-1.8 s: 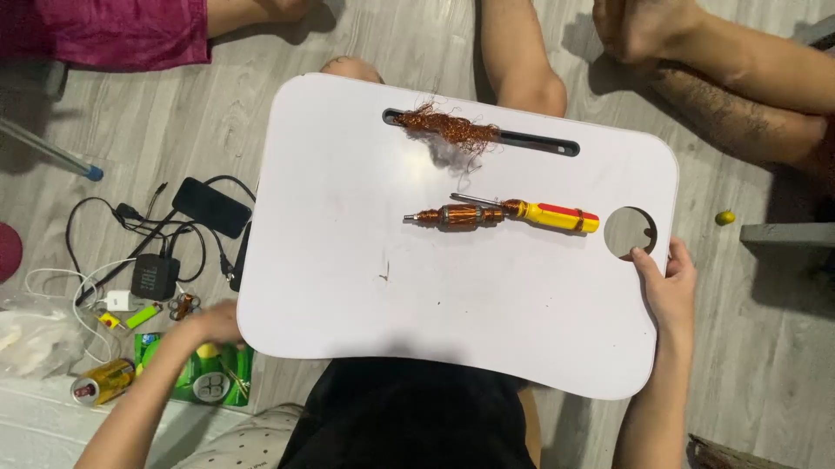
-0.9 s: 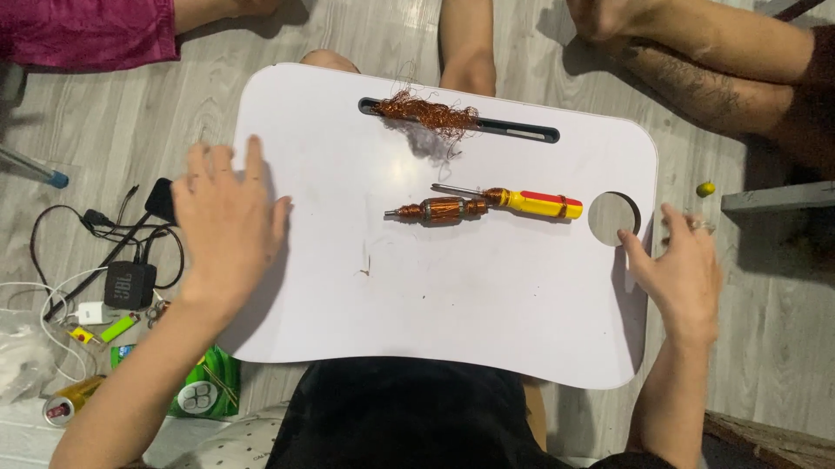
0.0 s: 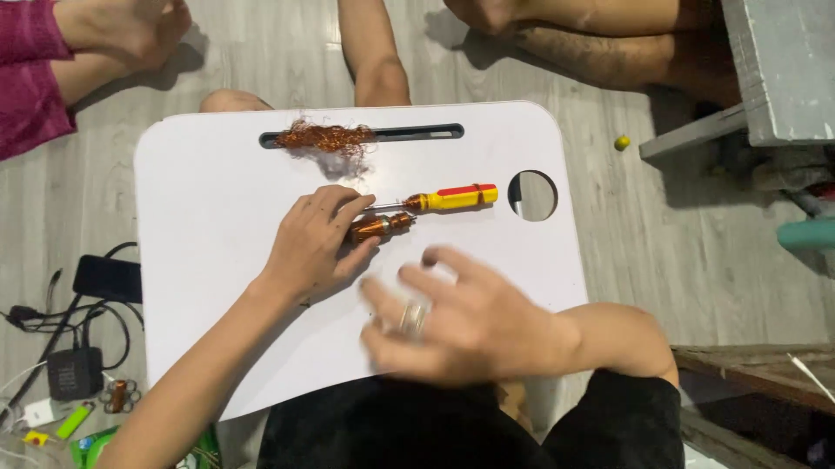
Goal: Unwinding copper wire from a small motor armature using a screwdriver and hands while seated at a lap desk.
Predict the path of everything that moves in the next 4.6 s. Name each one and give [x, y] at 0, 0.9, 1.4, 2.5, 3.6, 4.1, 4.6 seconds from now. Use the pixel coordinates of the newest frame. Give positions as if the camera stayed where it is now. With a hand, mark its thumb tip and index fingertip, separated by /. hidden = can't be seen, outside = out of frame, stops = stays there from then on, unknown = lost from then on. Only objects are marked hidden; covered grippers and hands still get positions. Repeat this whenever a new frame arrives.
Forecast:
copper-wound motor armature: [368, 231] [365, 215] [365, 215] [365, 215] [365, 215] [365, 215] [377, 199]
yellow and red screwdriver: [436, 201] [422, 193] [436, 178] [436, 178] [436, 178] [436, 178] [446, 175]
smartphone with photo lock screen: [182, 324] [182, 324] [182, 324] [166, 319] [175, 349] [109, 367] [109, 367]
left hand: [375, 239]/[367, 195] [169, 243]/[103, 196] [163, 323]/[174, 306] [234, 350]/[215, 302] [234, 373]/[218, 370] [138, 209]/[148, 197] [377, 212]/[381, 181]
right hand: [372, 320]/[386, 327] [412, 211]/[413, 185] [286, 336]/[236, 322] [130, 342]/[161, 320] [140, 318]/[172, 298] [286, 340]/[279, 338] [405, 188]/[391, 175]

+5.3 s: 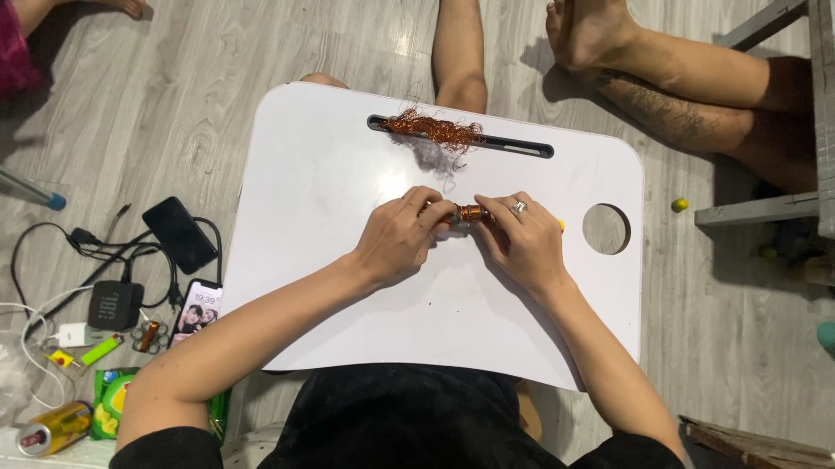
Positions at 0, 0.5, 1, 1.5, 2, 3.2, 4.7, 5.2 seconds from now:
copper-wound motor armature: [444, 214] [438, 206] [439, 205] [440, 206] [430, 200] [436, 223] [442, 239] [439, 228]
yellow and red screwdriver: [511, 220] [506, 231] [505, 220] [492, 237] [493, 254] [514, 252] [527, 262] [514, 265]
left hand: [448, 222]/[453, 205] [439, 210]/[441, 201] [442, 211]/[448, 198] [436, 195]/[459, 190] [437, 196]/[455, 183] [454, 236]/[462, 211] [454, 241]/[453, 228] [451, 234]/[454, 221]
right hand: [480, 217]/[479, 199] [465, 228]/[463, 214] [471, 235]/[462, 226] [447, 243]/[456, 233] [450, 239]/[463, 238] [460, 243]/[457, 250] [485, 227]/[489, 231] [477, 234]/[475, 241]

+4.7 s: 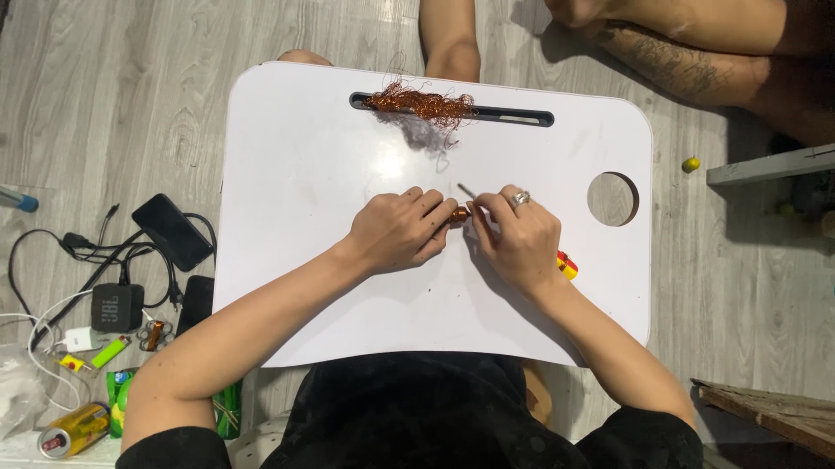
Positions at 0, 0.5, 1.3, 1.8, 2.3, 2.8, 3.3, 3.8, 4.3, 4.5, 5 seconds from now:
copper-wound motor armature: [434, 218] [430, 206] [422, 186] [424, 192] [422, 196] [419, 198] [407, 180] [393, 172] [382, 165] [388, 167] [405, 186]
yellow and red screwdriver: [524, 234] [511, 238] [491, 216] [489, 230] [485, 215] [470, 214] [478, 205] [481, 218] [476, 221] [485, 220] [489, 226]
left hand: [444, 219]/[443, 206] [441, 212]/[444, 198] [433, 199]/[446, 188] [437, 202]/[449, 197] [437, 210]/[448, 203] [432, 213]/[439, 209] [420, 185]/[421, 189] [408, 166]/[409, 173] [398, 158]/[401, 165] [403, 160]/[406, 167] [427, 183]/[426, 183]
right hand: [477, 202]/[480, 206] [467, 210]/[465, 218] [469, 213]/[462, 202] [465, 231]/[459, 202] [468, 224]/[462, 195] [475, 221]/[455, 200] [448, 223]/[444, 196] [446, 228]/[447, 199] [454, 226]/[457, 194] [455, 224]/[452, 201] [454, 237]/[444, 206]

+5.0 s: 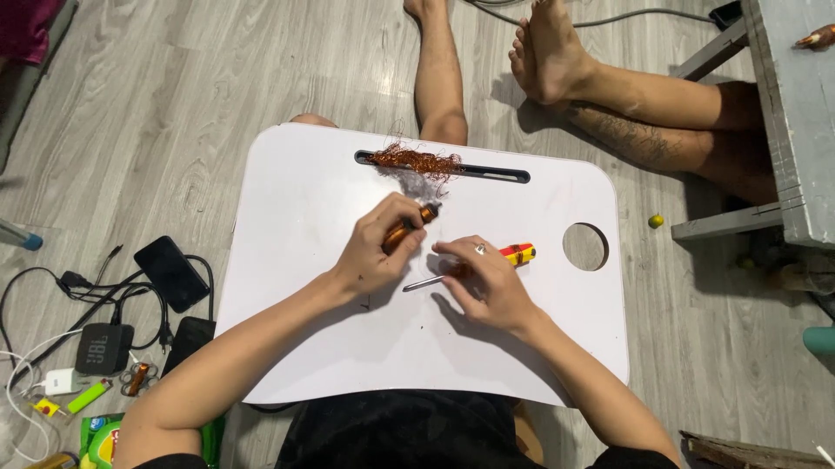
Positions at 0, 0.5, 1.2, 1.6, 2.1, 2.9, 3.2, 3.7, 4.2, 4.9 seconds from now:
copper-wound motor armature: [403, 229] [417, 242] [419, 262] [429, 281] [420, 260] [428, 273] [419, 245] [429, 273] stops
yellow and red screwdriver: [478, 267] [478, 265] [486, 261] [490, 264] [488, 269] [492, 261] [488, 259] [492, 256] [486, 228] [480, 250]
left hand: [422, 228]/[421, 227] [437, 244]/[432, 242] [436, 279]/[435, 246] [433, 289]/[446, 271] [441, 274]/[439, 250] [434, 276]/[441, 268] [427, 254]/[433, 239] [447, 286]/[452, 267] [432, 267]/[445, 264] [443, 287]/[447, 264]
right hand: [446, 277]/[437, 248] [444, 279]/[448, 252] [465, 257]/[455, 253] [457, 262]/[461, 263] [453, 275]/[450, 276] [450, 269]/[454, 270] [447, 283]/[438, 276] [451, 273]/[463, 262] [453, 264]/[453, 263] [449, 279]/[449, 277]

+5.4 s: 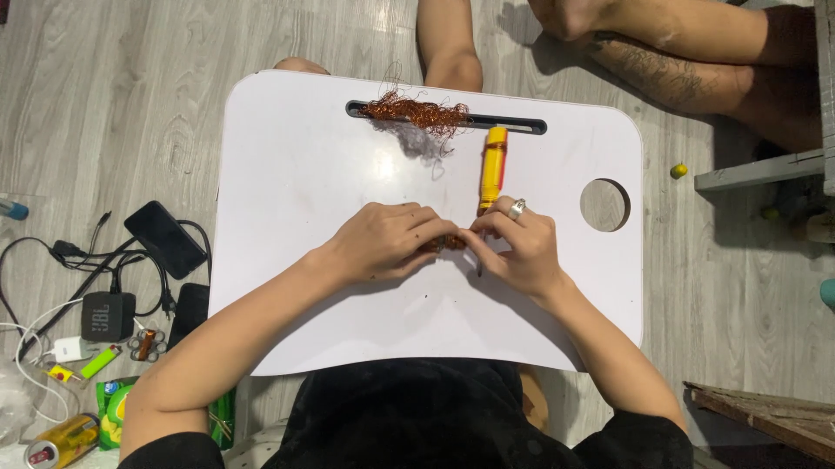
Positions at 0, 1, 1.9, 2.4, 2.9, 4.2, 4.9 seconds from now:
copper-wound motor armature: [432, 242] [431, 245] [433, 234] [434, 246] [426, 221] [428, 221] [435, 248]
yellow and red screwdriver: [489, 193] [472, 191] [458, 208] [475, 205] [459, 221] [449, 223] [454, 202]
left hand: [440, 250]/[450, 228] [442, 262]/[448, 233] [453, 248]/[454, 225] [434, 250]/[445, 236] [441, 233]/[442, 211] [439, 233]/[437, 202] [441, 257]/[438, 233]
right hand: [461, 226]/[475, 230] [455, 230]/[460, 230] [461, 239]/[460, 244] [459, 227]/[469, 231] [454, 244]/[448, 246] [455, 247]/[449, 252] [458, 224]/[464, 228]

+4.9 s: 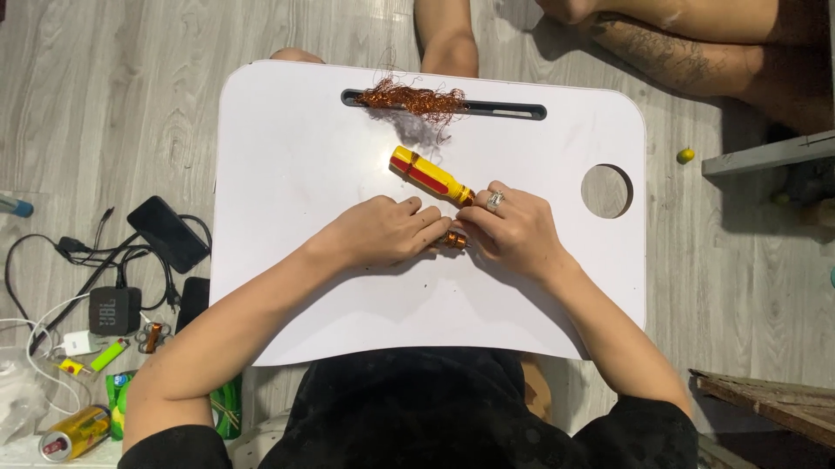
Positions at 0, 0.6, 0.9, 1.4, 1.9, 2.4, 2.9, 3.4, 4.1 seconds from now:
copper-wound motor armature: [433, 237] [425, 226] [425, 223] [424, 220] [421, 209] [424, 225] [433, 250] [434, 252] [431, 234]
yellow and red screwdriver: [451, 190] [440, 186] [446, 185] [446, 183] [438, 180] [452, 175] [454, 171] [464, 184] [520, 174]
left hand: [440, 247]/[436, 221] [435, 225]/[439, 200] [434, 225]/[442, 202] [437, 224]/[441, 199] [437, 218]/[434, 191] [438, 236]/[442, 206] [438, 257]/[441, 234] [435, 258]/[439, 235] [438, 239]/[442, 218]
right hand: [455, 212]/[462, 216] [436, 230]/[442, 228] [454, 226]/[439, 222] [453, 218]/[439, 212] [445, 229]/[442, 221] [457, 222]/[456, 226] [456, 238]/[464, 233] [465, 241]/[457, 244] [454, 215]/[464, 217]

